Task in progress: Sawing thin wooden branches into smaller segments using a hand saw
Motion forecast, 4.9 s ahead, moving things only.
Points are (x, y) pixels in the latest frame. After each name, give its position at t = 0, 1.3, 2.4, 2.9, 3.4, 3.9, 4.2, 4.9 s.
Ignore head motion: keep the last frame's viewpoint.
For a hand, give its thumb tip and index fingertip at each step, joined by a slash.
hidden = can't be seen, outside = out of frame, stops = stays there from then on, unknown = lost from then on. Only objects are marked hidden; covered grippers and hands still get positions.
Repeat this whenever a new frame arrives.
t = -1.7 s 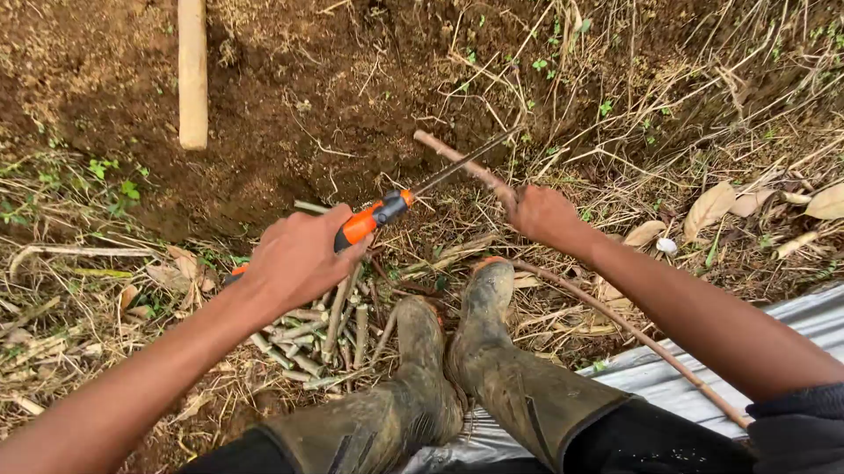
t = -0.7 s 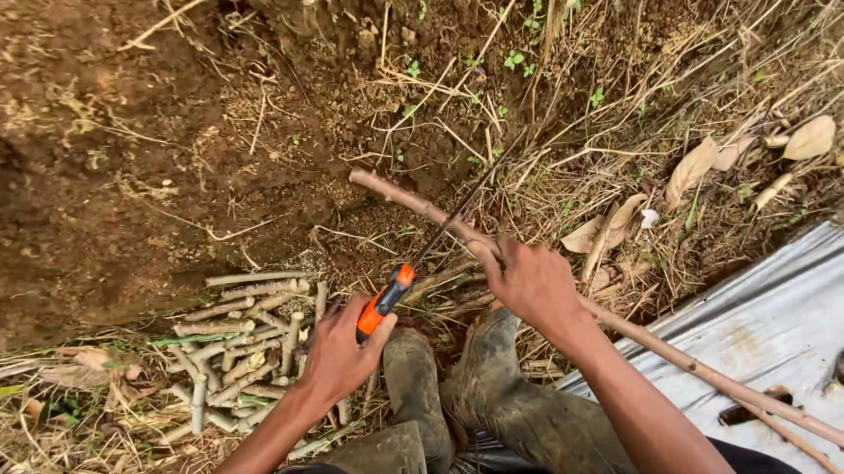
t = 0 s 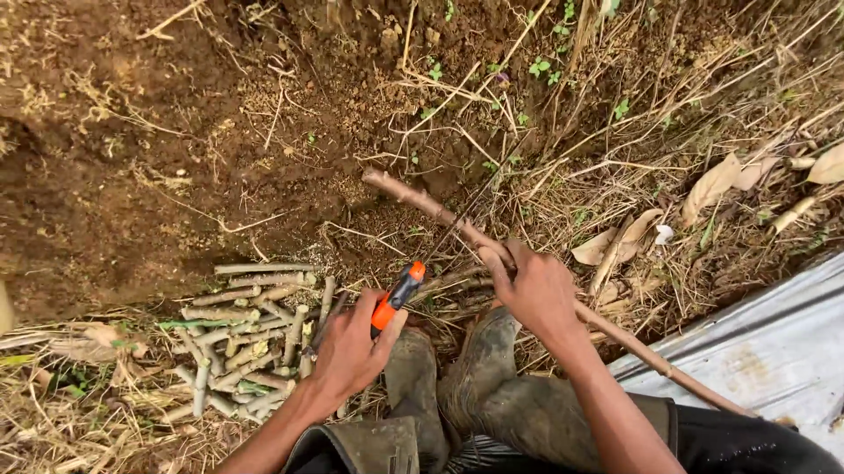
hand saw with orange and black handle: (419, 266) (429, 274) (421, 282) (446, 250) (450, 242) (457, 241) (419, 282) (459, 232)
long reddish-brown branch: (570, 303) (626, 304) stops
left hand: (398, 319)/(386, 308) (411, 331)/(405, 311) (400, 337)/(396, 314) (419, 307)/(409, 286) (429, 297)/(421, 278) (440, 295)/(433, 279) (407, 321)/(398, 306) (443, 284)/(434, 269)
right hand: (486, 256)/(507, 273) (526, 242)/(540, 259) (526, 238)/(533, 233) (519, 237)/(532, 249) stops

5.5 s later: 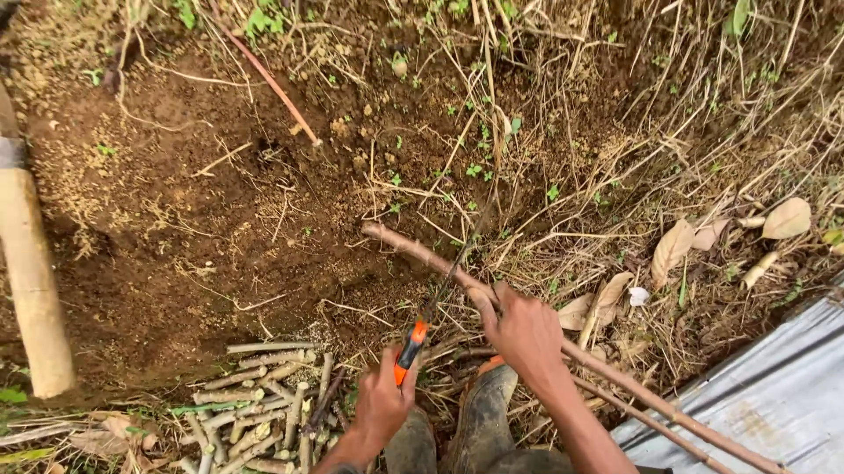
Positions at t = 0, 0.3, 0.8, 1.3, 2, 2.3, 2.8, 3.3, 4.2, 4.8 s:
hand saw with orange and black handle: (425, 320) (435, 307) (426, 324) (435, 303) (425, 318) (423, 322) (418, 329) (435, 298) (447, 289) (449, 275)
long reddish-brown branch: (574, 350) (562, 346) (504, 308) (521, 324) (577, 353) (578, 352) (575, 350) (576, 355) (573, 357) (586, 348)
left hand: (410, 367)/(400, 347) (423, 353)/(418, 348) (413, 369)/(408, 357) (420, 349)/(414, 343) (416, 361)/(410, 351) (416, 362)/(411, 353) (408, 367)/(402, 355) (425, 345)/(416, 333) (423, 344)/(418, 337) (419, 338)/(420, 316)

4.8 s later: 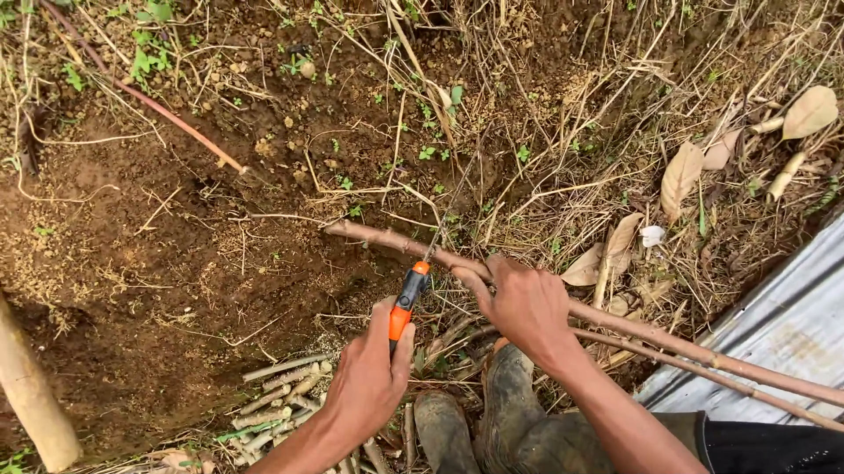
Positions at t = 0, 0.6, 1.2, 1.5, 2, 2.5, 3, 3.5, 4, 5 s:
hand saw with orange and black handle: (423, 263) (433, 270) (455, 267) (472, 266) (463, 288) (465, 259) (436, 328) (431, 351) (471, 257) (464, 258)
long reddish-brown branch: (580, 311) (581, 304) (611, 311) (623, 309) (622, 305) (624, 310) (628, 308) (619, 307) (627, 308) (636, 318)
left hand: (404, 335)/(403, 312) (442, 295)/(440, 305) (451, 321)/(445, 306) (459, 317)/(452, 297) (462, 338)/(456, 331) (466, 307)/(459, 313) (441, 379)/(434, 371) (430, 400)/(420, 393) (470, 313)/(455, 299) (463, 304)/(456, 294)
right hand: (464, 274)/(493, 287) (466, 273)/(500, 283) (503, 270)/(528, 282) (511, 267)/(531, 270) (510, 262)/(534, 276) (503, 270)/(530, 284) (507, 265)/(527, 274) (504, 266)/(526, 274) (503, 266)/(532, 278) (498, 268)/(525, 284)

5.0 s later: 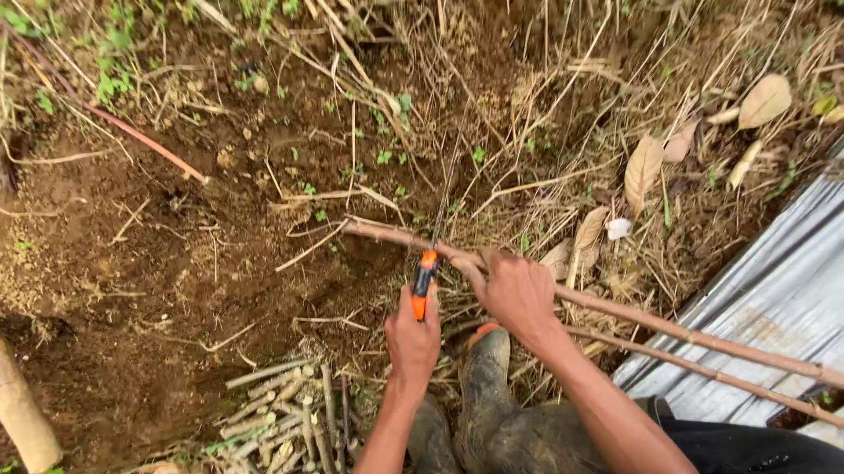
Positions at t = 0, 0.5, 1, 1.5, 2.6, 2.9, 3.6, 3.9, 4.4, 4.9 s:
hand saw with orange and black handle: (430, 255) (337, 241) (385, 298) (384, 288) (379, 321) (395, 327) (407, 270) (393, 345) (402, 274) (389, 358)
long reddish-brown branch: (587, 300) (574, 332) (560, 383) (542, 382) (561, 302) (554, 296) (554, 293) (553, 291) (559, 293) (560, 298)
left hand: (431, 300)/(425, 291) (358, 290)/(353, 288) (357, 346)/(356, 325) (340, 344)/(351, 326) (386, 368)/(384, 360) (395, 374)/(389, 361) (407, 316)/(394, 308) (397, 382)/(397, 388) (406, 312)/(401, 316) (395, 392)/(393, 407)
right hand: (456, 263)/(486, 276) (436, 299)/(473, 316) (411, 360)/(457, 372) (412, 362)/(453, 368) (433, 268)/(459, 265) stops

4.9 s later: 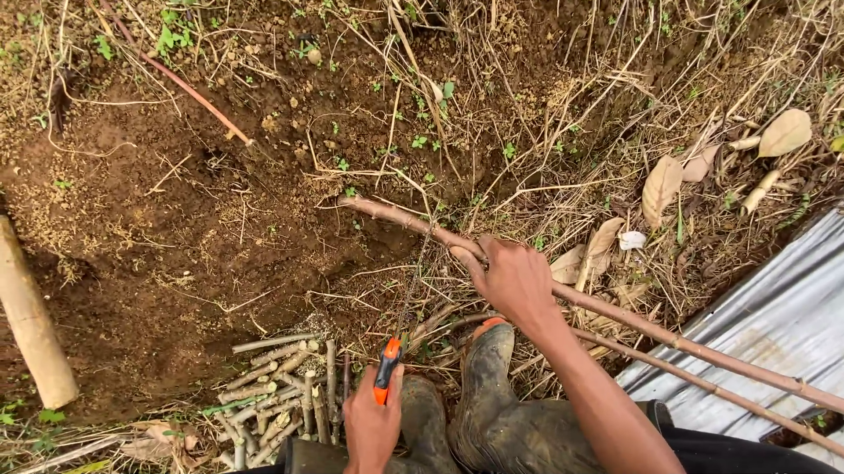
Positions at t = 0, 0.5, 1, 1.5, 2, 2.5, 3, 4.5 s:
hand saw with orange and black handle: (396, 341) (414, 268) (394, 225) (355, 231) (296, 293) (331, 291) (284, 256) (401, 336)
long reddish-brown branch: (578, 299) (587, 301) (579, 355) (568, 372) (581, 365) (542, 379) (517, 349) (575, 329)
short reddish-brown branch segment: hidden hidden hidden hidden (336, 334) (347, 357) (358, 379) (358, 379)
left hand: (398, 375)/(393, 390) (412, 305)/(411, 312) (341, 275)/(344, 270) (346, 280)/(348, 284) (300, 329)/(282, 360) (366, 334)/(364, 329) (352, 279)/(339, 305) (397, 388)/(389, 364)
right hand: (457, 253)/(480, 256) (462, 258)/(486, 263) (430, 314)/(455, 311) (429, 335)/(455, 337) (435, 319)/(464, 324) (419, 347)/(424, 325) (500, 340)/(515, 358) (491, 290)/(513, 276)

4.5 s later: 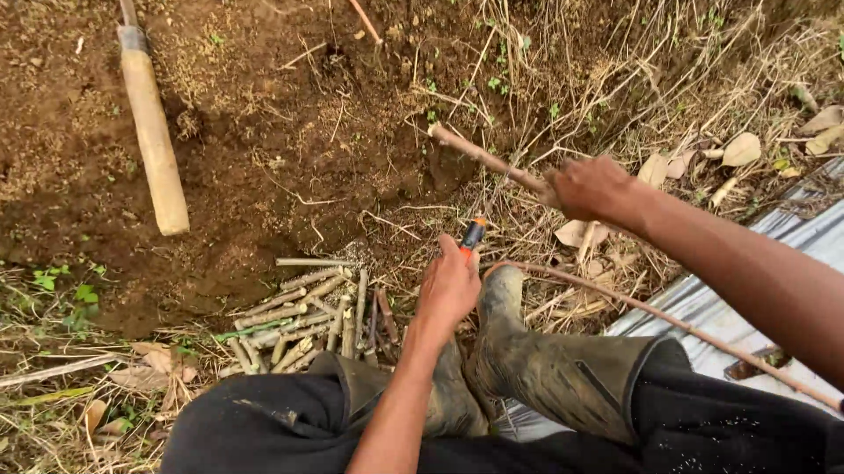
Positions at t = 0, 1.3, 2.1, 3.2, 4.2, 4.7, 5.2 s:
hand saw with orange and black handle: (479, 222) (442, 250) (452, 243) (453, 243) (441, 248) stops
long reddish-brown branch: (620, 226) (562, 210) (580, 189) (586, 191) (562, 200) (559, 204) (560, 211)
left hand: (473, 263)/(459, 252) (444, 273)/(432, 278) (447, 265)/(439, 255) (445, 274)/(434, 254) (434, 278)/(420, 258) (427, 285)/(421, 265) (424, 285)/(417, 266)
right hand: (553, 194)/(567, 190) (491, 189)/(508, 209) (508, 160)/(519, 175) (504, 161)/(514, 179) (480, 175)/(492, 189) (476, 179)/(489, 194) (490, 188)/(506, 208)

